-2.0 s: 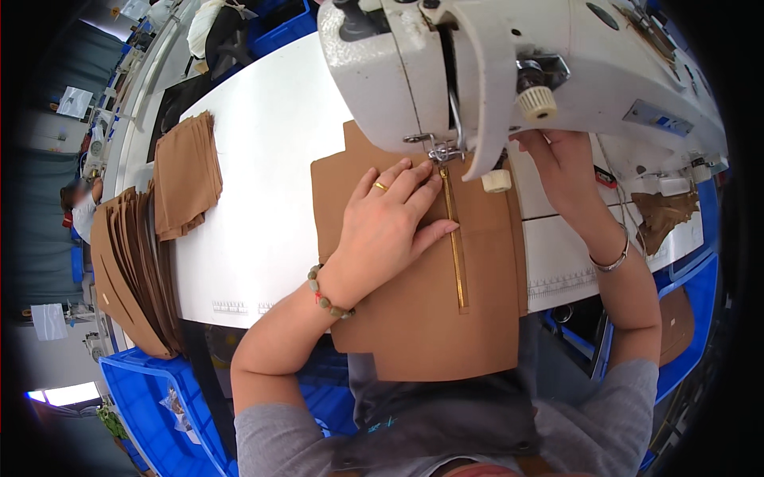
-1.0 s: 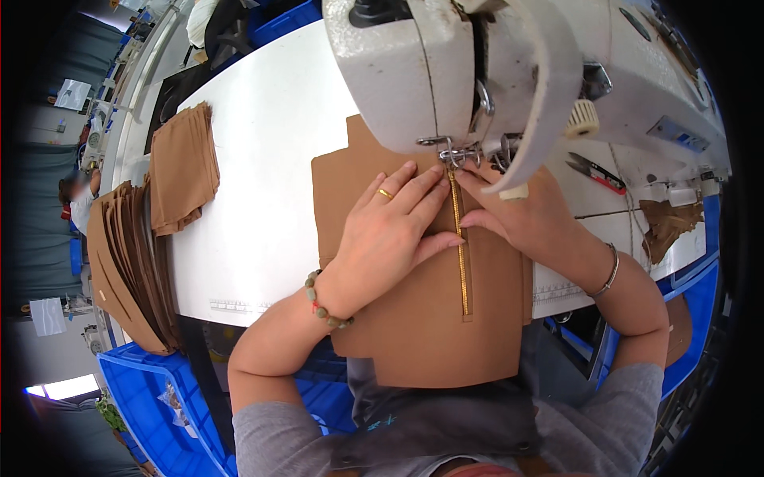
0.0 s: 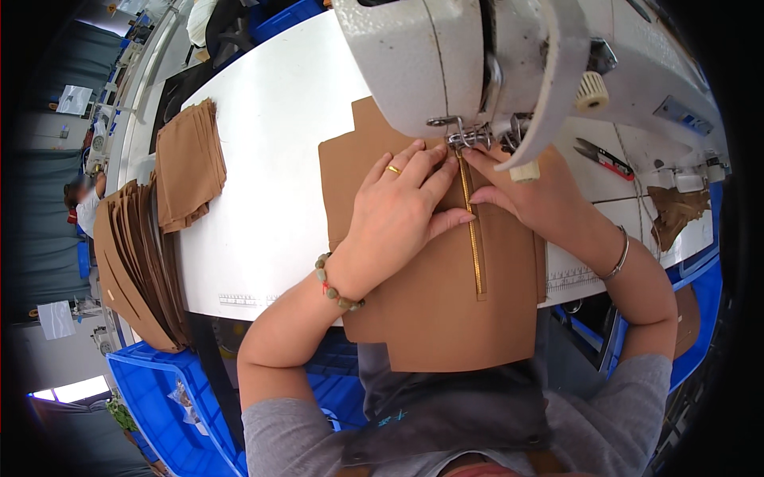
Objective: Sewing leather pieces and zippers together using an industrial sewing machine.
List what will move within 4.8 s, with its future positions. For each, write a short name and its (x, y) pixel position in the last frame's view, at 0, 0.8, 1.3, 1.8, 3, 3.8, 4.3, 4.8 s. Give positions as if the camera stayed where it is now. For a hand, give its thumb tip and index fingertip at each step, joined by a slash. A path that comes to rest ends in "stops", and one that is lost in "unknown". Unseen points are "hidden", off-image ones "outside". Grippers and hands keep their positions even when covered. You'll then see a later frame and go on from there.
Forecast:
brown leather panel with gold zipper: (438, 230) (437, 226) (438, 219) stops
left hand: (463, 217)/(451, 159) (457, 228)/(457, 186) (465, 357)/(475, 280) (427, 295)/(432, 282) (449, 339)/(474, 299) (442, 336)/(474, 299) (464, 364)/(472, 304) (462, 334)/(472, 299)
right hand: (479, 204)/(475, 165) (475, 196)/(474, 164) (517, 219)/(514, 187) (508, 303)/(508, 295) (488, 326)/(478, 304) (495, 329)/(478, 311) (528, 324)/(529, 311) (493, 317)/(487, 296)

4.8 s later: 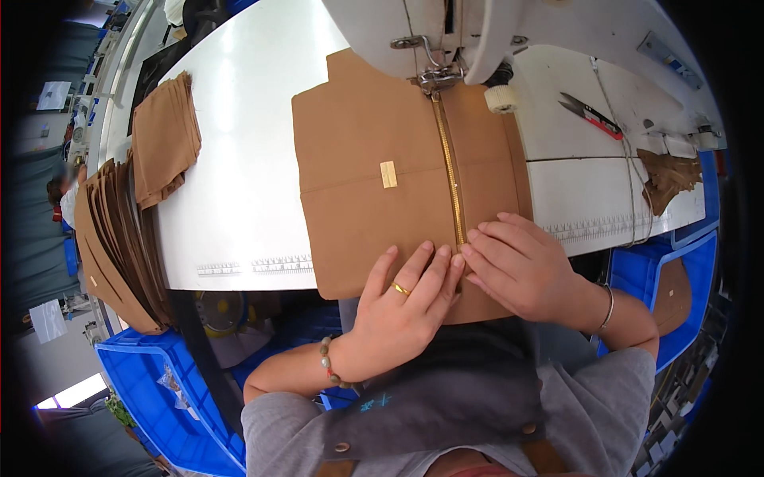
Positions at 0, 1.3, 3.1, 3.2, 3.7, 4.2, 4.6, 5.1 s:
brown leather panel with gold zipper: (414, 174) (412, 179) (407, 126) (407, 126) (406, 114) (406, 113) (402, 101) (401, 98)
left hand: (448, 295)/(457, 257) (449, 251)/(438, 149) (440, 184)/(426, 105) (439, 184)/(424, 109) (435, 201)/(425, 142) (440, 202)/(431, 146) (439, 173)/(427, 123) (438, 192)/(429, 147)
right hand: (479, 275)/(472, 253) (476, 232)/(457, 148) (470, 192)/(461, 132) (468, 190)/(461, 133) (472, 206)/(464, 160) (475, 206)/(465, 160) (471, 187)/(461, 142) (472, 186)/(461, 142)

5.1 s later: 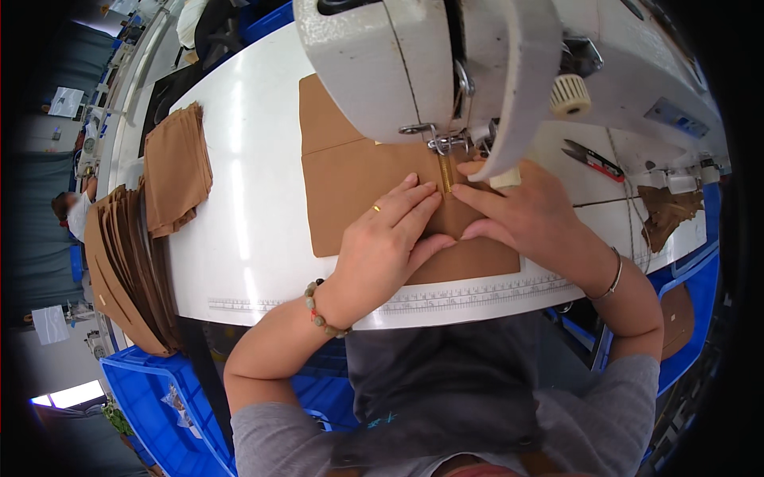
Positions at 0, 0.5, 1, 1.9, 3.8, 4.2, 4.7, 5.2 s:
brown leather panel with gold zipper: (408, 149) (408, 149) (406, 147) (384, 142) (385, 110) (385, 108) hidden hidden
left hand: (442, 241)/(434, 199) (446, 250)/(439, 200) (446, 241)/(439, 190) (445, 226)/(437, 171) (450, 210)/(438, 161) (452, 211)/(439, 159) unknown
right hand: (474, 235)/(465, 195) (468, 238)/(461, 197) (465, 231)/(464, 193) (471, 206)/(473, 173) unknown

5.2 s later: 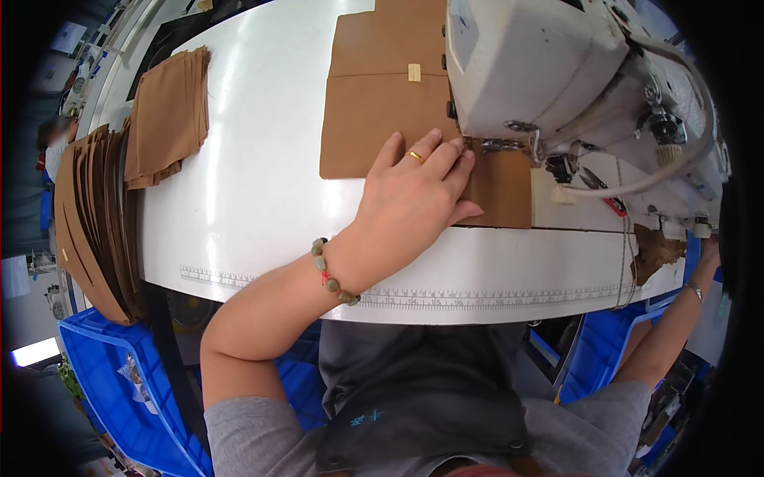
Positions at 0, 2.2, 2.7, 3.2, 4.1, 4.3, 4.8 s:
brown leather panel with gold zipper: hidden (530, 184) (534, 181) (548, 188) (540, 199) (540, 204) (516, 169)

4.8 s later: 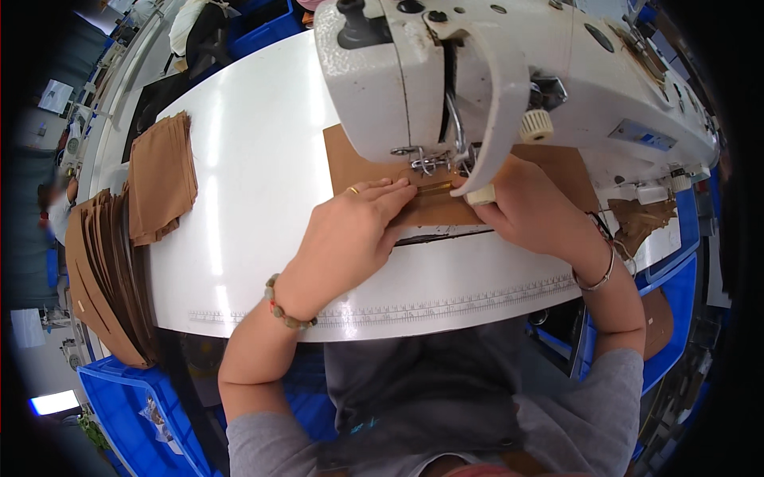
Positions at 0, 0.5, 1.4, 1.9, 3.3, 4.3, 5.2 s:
brown leather panel with gold zipper: (466, 179) (459, 173) (440, 168) (436, 167) (450, 168) (452, 165) (450, 156)
left hand: (386, 219)/(407, 182) (401, 250)/(396, 226) (406, 131)/(407, 110) (405, 135)/(401, 118) (417, 226)/(416, 188) (430, 215)/(425, 180) (433, 214)/(424, 178)
right hand: (467, 219)/(463, 188) (463, 215)/(464, 201) (466, 211)/(452, 181) (468, 224)/(454, 190) (474, 262)/(459, 185) unknown

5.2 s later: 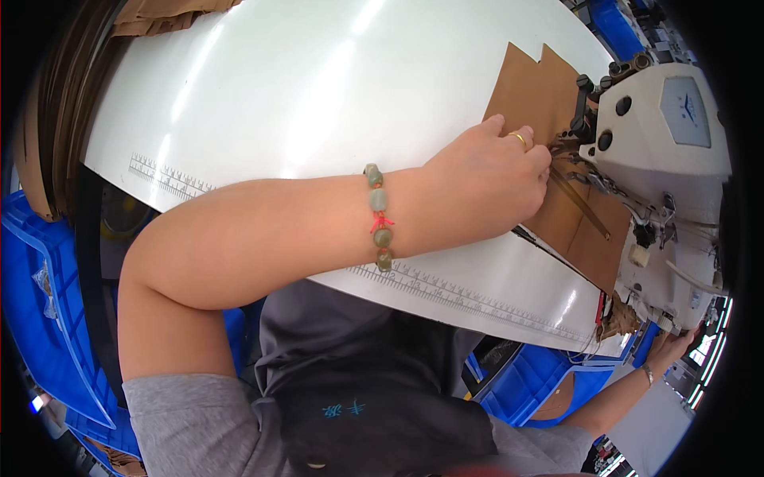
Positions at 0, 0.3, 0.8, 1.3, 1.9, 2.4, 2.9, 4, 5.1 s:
brown leather panel with gold zipper: (571, 173) (572, 175) (572, 174) (564, 194) (568, 207) (572, 206) (573, 207) (573, 205) (514, 261)
left hand: (515, 205)/(529, 168) (518, 204)/(529, 165) (512, 205)/(527, 168) (500, 203)/(518, 178) (497, 200)/(516, 170) (499, 194)/(515, 167) (501, 188)/(520, 163) (505, 182)/(524, 161) (482, 195)/(520, 164)
right hand: (694, 325)/(693, 315) (693, 326)/(691, 316) (678, 324)/(678, 314) (533, 234)/(551, 219) (513, 218)/(533, 208) (515, 210)/(538, 190) (515, 206)/(536, 190) (520, 209)/(540, 195) (494, 243)/(527, 201)

